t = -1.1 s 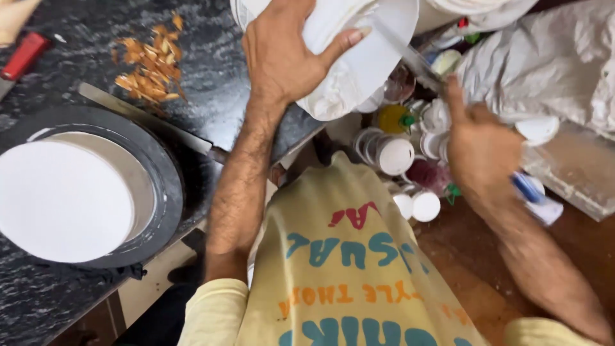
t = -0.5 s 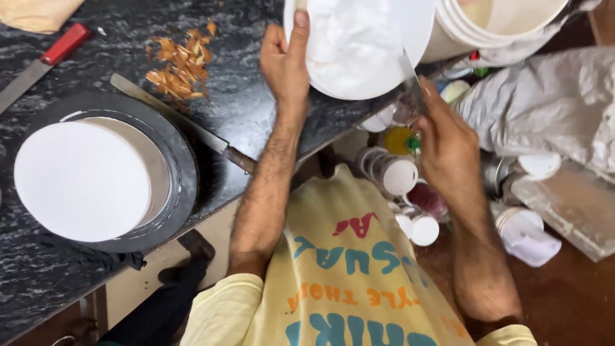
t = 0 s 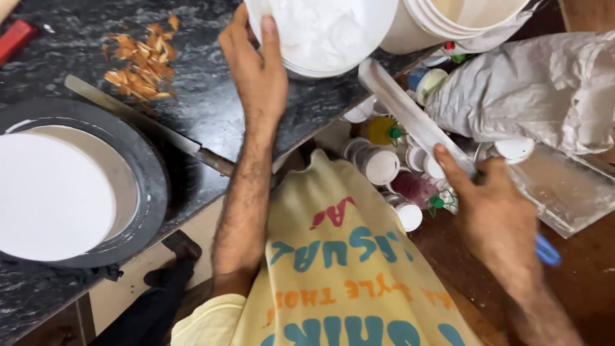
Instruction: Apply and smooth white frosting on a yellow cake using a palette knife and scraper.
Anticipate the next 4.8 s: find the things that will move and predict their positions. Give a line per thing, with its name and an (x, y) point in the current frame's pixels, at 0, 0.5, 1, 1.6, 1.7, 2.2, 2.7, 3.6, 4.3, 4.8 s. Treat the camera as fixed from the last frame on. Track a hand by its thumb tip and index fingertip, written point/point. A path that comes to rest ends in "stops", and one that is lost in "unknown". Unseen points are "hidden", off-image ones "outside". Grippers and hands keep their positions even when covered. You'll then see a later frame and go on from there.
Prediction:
white frosting bucket: (322, 29) (319, 26) (338, 20) outside stops
blue-handled palette knife: (447, 149) (428, 55) outside (600, 75) (476, 91) (397, 242) outside outside outside outside
black cloth: (82, 274) (82, 274) (82, 274) (82, 274) (82, 274) (82, 274) (82, 309) outside outside (159, 334)
left hand: (266, 27)/(249, 15) (323, 50)/(264, 31) outside (302, 82)/(347, 33) (292, 125)/(320, 88) (202, 284)/(182, 275) (104, 311)/(52, 334) outside outside outside/(140, 333)
right hand: (470, 197)/(437, 155) (408, 97)/(400, 109) (544, 162)/(532, 167) (484, 113)/(481, 97) (442, 103)/(440, 74) (426, 208)/(437, 192) unknown

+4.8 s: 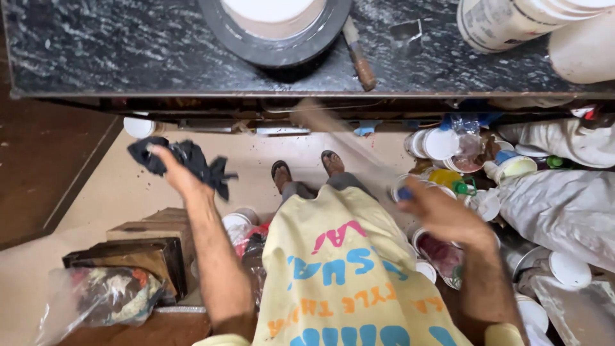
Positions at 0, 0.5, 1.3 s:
blue-handled palette knife: (370, 163) (455, 55) (419, 29)
black cloth: (184, 161) (286, 163) (288, 166)
left hand: (155, 148)/(177, 142) (298, 163)/(289, 142) (312, 192)/(291, 168)
right hand: (399, 202)/(399, 188) (424, 109)/(414, 86) (296, 181)/(280, 165)

